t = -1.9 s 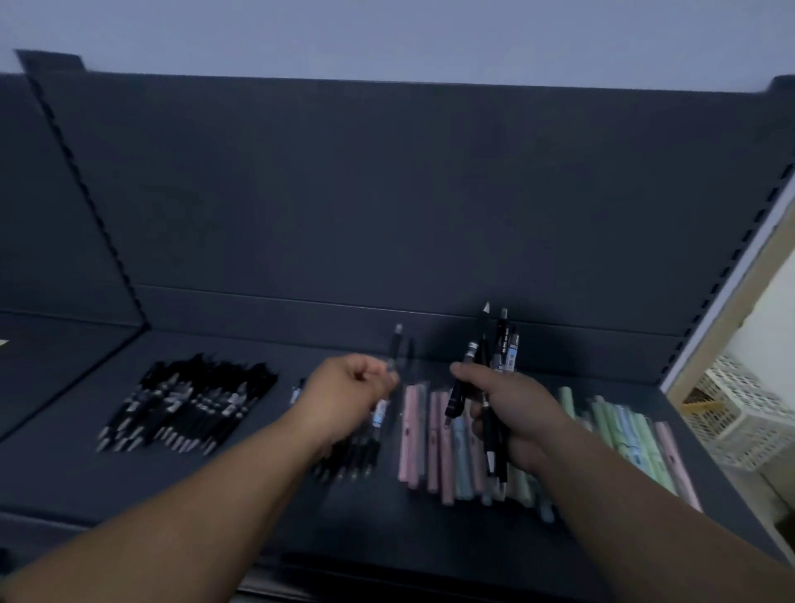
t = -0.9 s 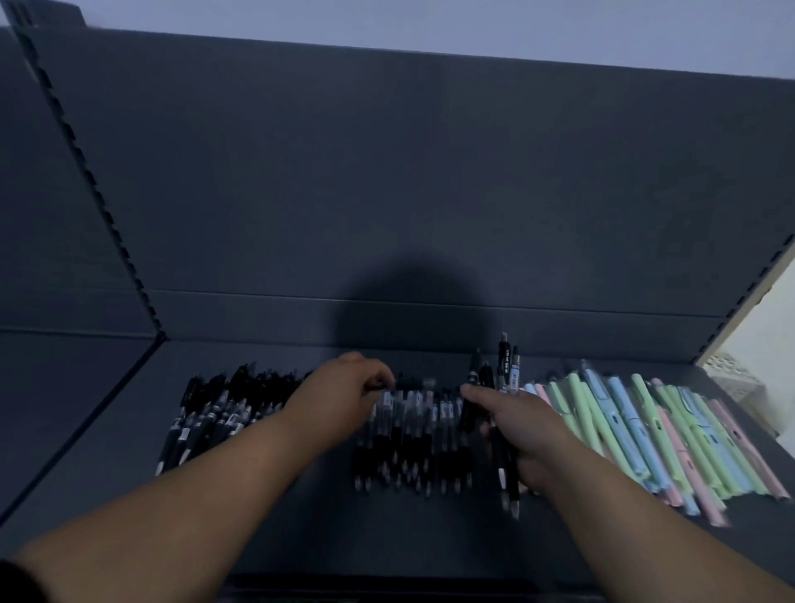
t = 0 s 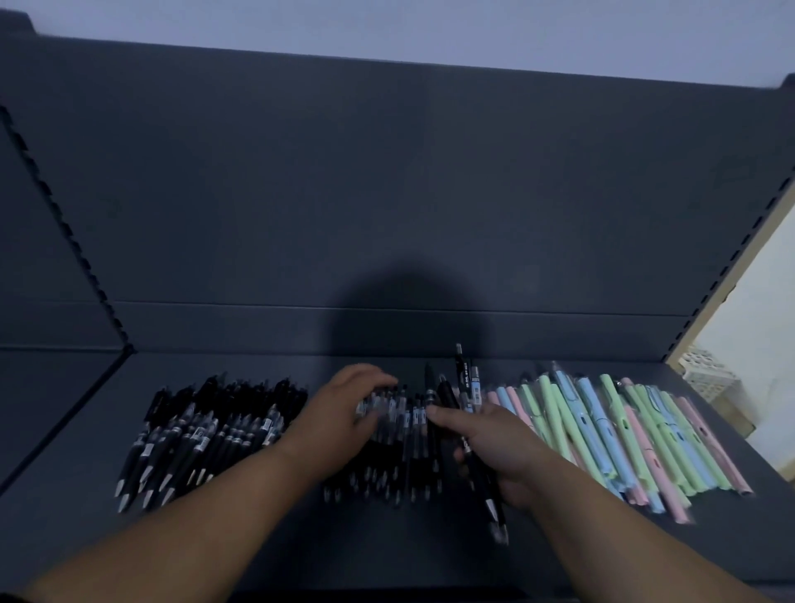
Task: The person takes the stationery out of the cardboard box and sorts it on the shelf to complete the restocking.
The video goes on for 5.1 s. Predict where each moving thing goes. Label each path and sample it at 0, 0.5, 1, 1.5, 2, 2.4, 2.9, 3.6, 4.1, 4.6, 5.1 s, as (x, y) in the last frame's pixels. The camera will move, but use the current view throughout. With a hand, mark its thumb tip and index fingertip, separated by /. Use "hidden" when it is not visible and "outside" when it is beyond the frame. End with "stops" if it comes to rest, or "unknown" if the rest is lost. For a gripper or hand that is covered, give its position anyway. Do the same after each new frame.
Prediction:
bunch of black pens: (475, 438) (457, 440) (454, 442) (457, 425) (380, 425) (310, 430) (290, 425) (269, 435) (262, 450) (264, 448) (267, 442)
black pen with silver tip: hidden hidden hidden (409, 411) (338, 408) (166, 405) (159, 429) hidden hidden hidden hidden
black pen with silver tip: hidden hidden hidden hidden hidden hidden hidden (247, 392) (193, 374) (131, 436) (144, 438)
left hand: (375, 404)/(397, 378) (391, 411)/(397, 389) (391, 412)/(399, 383) (419, 427)/(418, 414) (355, 425)/(360, 432) (180, 415)/(161, 435) (180, 421)/(165, 392) (195, 385)/(193, 374) (190, 358)/(194, 362) (152, 429)/(128, 402) (149, 413)/(152, 387)
right hand: (422, 408)/(439, 413) (395, 416)/(397, 436) (391, 414)/(400, 436) (426, 371)/(422, 400) (334, 385)/(342, 388) (265, 401)/(268, 404) (245, 392)/(254, 395) (215, 416)/(222, 417) (196, 438)/(198, 433) (205, 416)/(211, 415) (224, 398)/(233, 404)

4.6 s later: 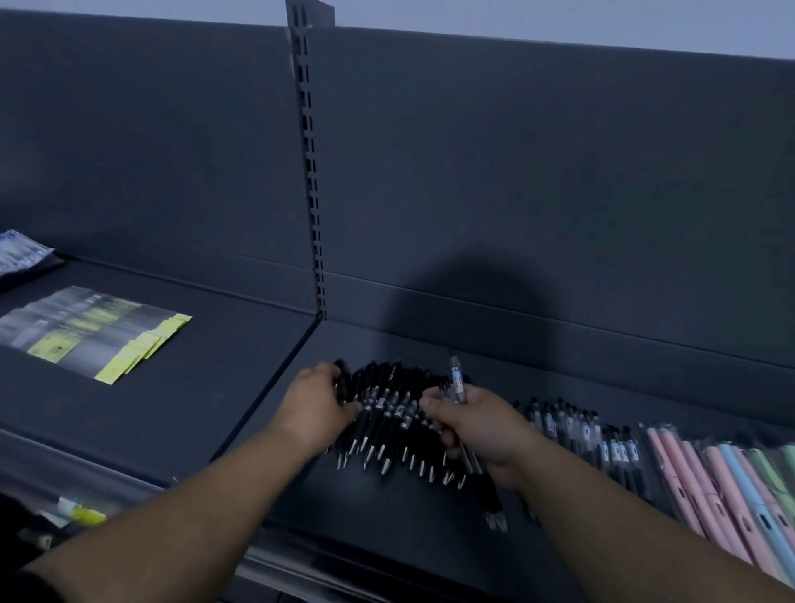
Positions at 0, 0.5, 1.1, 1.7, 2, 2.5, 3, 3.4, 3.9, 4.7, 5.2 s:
bunch of black pens: (473, 445) (480, 441) (525, 406) (650, 400) (588, 419) (593, 439) hidden hidden hidden hidden hidden
left hand: (360, 397)/(336, 366) (358, 381)/(355, 356) (496, 440)/(495, 457) (518, 433)/(508, 448) (575, 443)/(575, 465) (512, 446)/(512, 427) (560, 454)/(558, 413) (592, 521)/(575, 425) (621, 538)/(591, 436) outside/(390, 522) unknown
right hand: (420, 399)/(421, 399) (438, 386)/(446, 394) (527, 362)/(506, 377) (646, 369)/(636, 363) (562, 391)/(569, 412) (567, 413)/(580, 434) (596, 435)/(608, 414) (600, 476)/(614, 435) (626, 536)/(615, 458) outside/(444, 500) outside

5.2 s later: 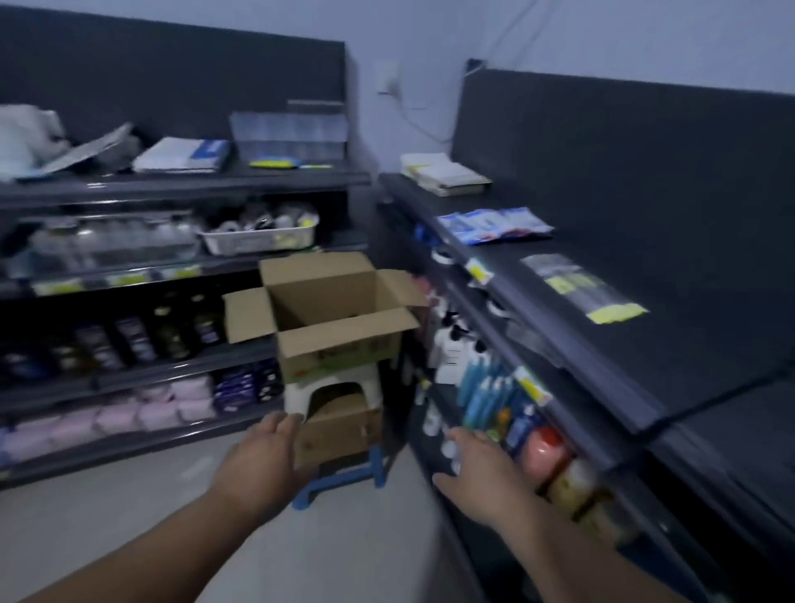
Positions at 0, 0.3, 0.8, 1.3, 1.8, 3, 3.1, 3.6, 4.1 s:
light blue pen: hidden hidden (339, 355) (339, 355) (339, 355) (339, 355) (339, 355) (322, 341) (320, 356)
light blue pen: hidden hidden hidden (369, 349) (369, 349) (369, 349) (369, 349) (369, 349) (332, 344)
left hand: (323, 456)/(308, 407) (282, 390)/(258, 358) (318, 291)/(297, 277) (335, 337)/(330, 321) (333, 342)/(334, 333) (318, 344)/(319, 345) (316, 346)/(317, 348) (316, 333)/(307, 334) (303, 342)/(295, 343)
right hand: (432, 470)/(443, 428) (370, 379)/(381, 349) (363, 284)/(367, 266) (358, 318)/(359, 306) (362, 337)/(359, 323) (371, 321)/(372, 317) (371, 323)/(372, 326) (337, 319)/(336, 317) (336, 330)/(326, 320)

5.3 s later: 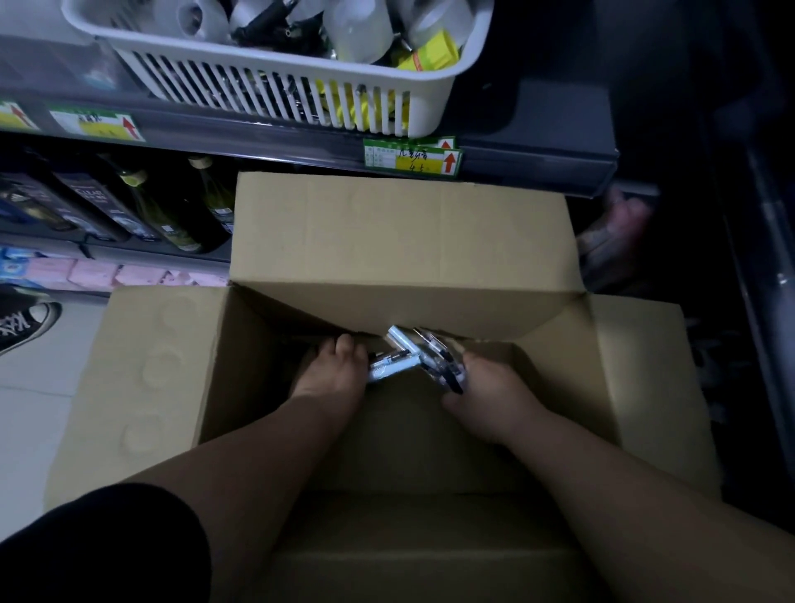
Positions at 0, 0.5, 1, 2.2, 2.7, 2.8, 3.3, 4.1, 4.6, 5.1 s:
bunch of clear and black pens: (445, 364) (484, 371) (725, 519) hidden hidden hidden hidden hidden hidden hidden
light blue pen: (390, 368) (408, 367) (616, 385) hidden hidden hidden hidden hidden hidden hidden
light blue pen: (415, 352) (437, 330) outside hidden hidden hidden hidden hidden hidden hidden
clear pen with black grip: hidden (395, 351) (594, 408) hidden hidden hidden hidden hidden hidden hidden
left hand: (355, 360)/(355, 345) (366, 370)/(371, 351) (611, 473)/(601, 426) unknown
right hand: (443, 390)/(453, 364) (455, 380)/(457, 372) (786, 542)/outside unknown

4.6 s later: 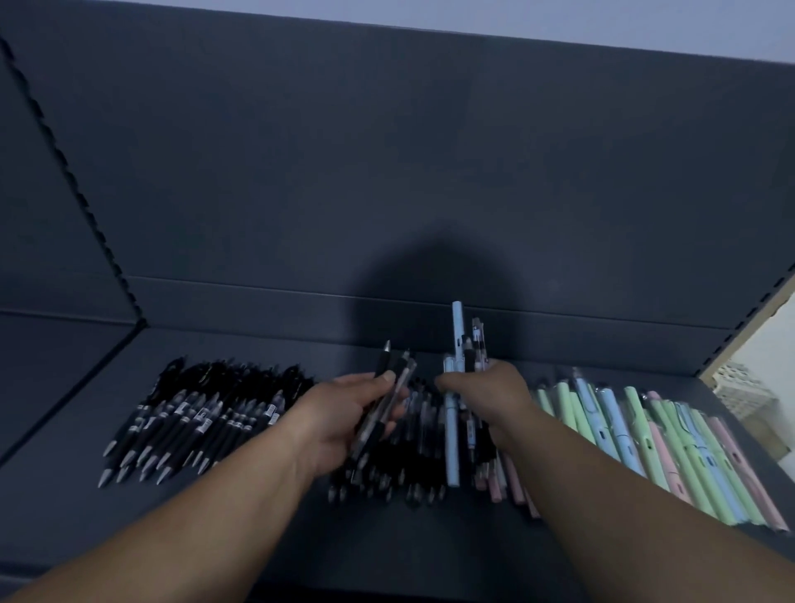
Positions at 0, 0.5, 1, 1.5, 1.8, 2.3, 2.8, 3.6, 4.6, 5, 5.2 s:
bunch of clear and black pens: (476, 392) (477, 399) (477, 402) (464, 408) (466, 408) (402, 394) (323, 397) (389, 400) outside outside outside
light blue pen: (451, 420) (451, 415) (453, 426) (438, 435) (440, 433) (379, 420) (297, 424) (339, 413) (717, 412) (721, 420) (728, 430)
light blue pen: (460, 354) (462, 349) (460, 360) (448, 368) (451, 365) (387, 348) (304, 352) (372, 353) (734, 416) (732, 433) (745, 451)
clear pen with black grip: (384, 408) (410, 420) hidden hidden hidden hidden hidden hidden hidden hidden hidden
black pen with silver tip: (374, 392) (402, 404) (384, 376) (379, 421) (375, 420) (270, 340) (222, 420) hidden hidden hidden hidden
left hand: (396, 375)/(404, 385) (427, 388)/(436, 404) (396, 376)/(404, 371) (372, 421)/(394, 433) (371, 413)/(396, 421) (295, 335)/(306, 316) (194, 436)/(251, 398) (347, 413)/(345, 414) (710, 427)/(719, 430) (720, 429)/(723, 410) (739, 438)/(732, 425)
right hand: (438, 381)/(454, 380) (424, 374)/(434, 378) (433, 381)/(447, 384) (423, 391)/(445, 390) (424, 386)/(446, 383) (353, 377)/(363, 380) (270, 383)/(288, 377) (345, 359)/(353, 369) outside/(759, 398) (776, 380)/(748, 394) (756, 403)/(749, 417)

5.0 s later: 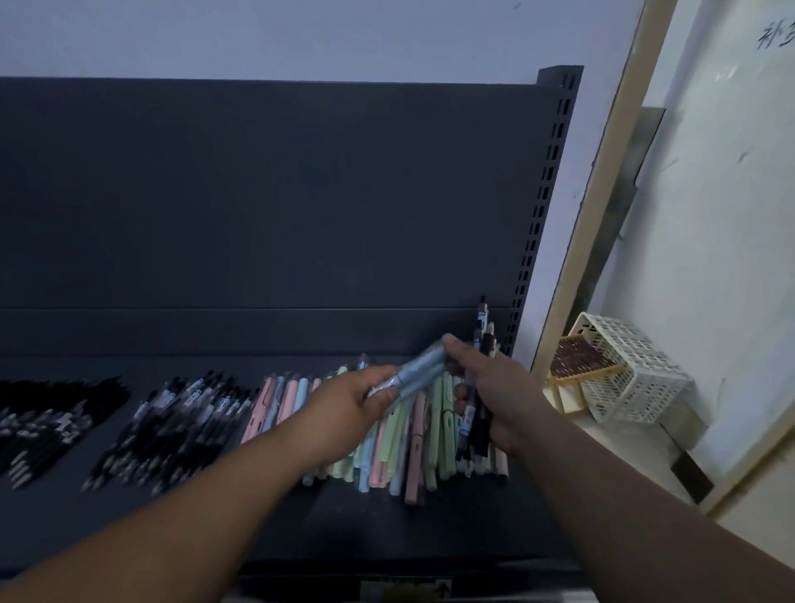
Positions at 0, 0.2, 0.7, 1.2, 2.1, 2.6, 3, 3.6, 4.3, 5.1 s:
bunch of clear and black pens: (478, 388) (483, 401) (480, 411) (454, 407) (403, 417) (194, 399) (129, 406) (210, 424) (206, 421) (159, 406)
light blue pen: (405, 375) (412, 383) (419, 382) (417, 402) hidden hidden hidden hidden hidden hidden
light blue pen: (414, 385) (424, 400) (423, 397) (424, 416) hidden hidden hidden hidden hidden hidden
pair of clear pens with black grips: hidden hidden hidden hidden hidden hidden (102, 371) (139, 402) (148, 419) hidden
left hand: (397, 382)/(413, 367) (412, 388)/(423, 380) (420, 397)/(416, 396) (431, 434)/(424, 380) (373, 370)/(380, 370) (171, 357)/(153, 371) (119, 346)/(131, 365) (152, 382)/(142, 395) (147, 406)/(163, 387) (144, 412)/(150, 421)
right hand: (442, 336)/(444, 353) (437, 358)/(447, 372) (440, 366)/(446, 381) (419, 387)/(429, 391) (365, 390)/(364, 392) (153, 379)/(150, 384) (93, 373)/(91, 383) (179, 392)/(189, 399) (177, 383)/(184, 392) (163, 351)/(151, 351)

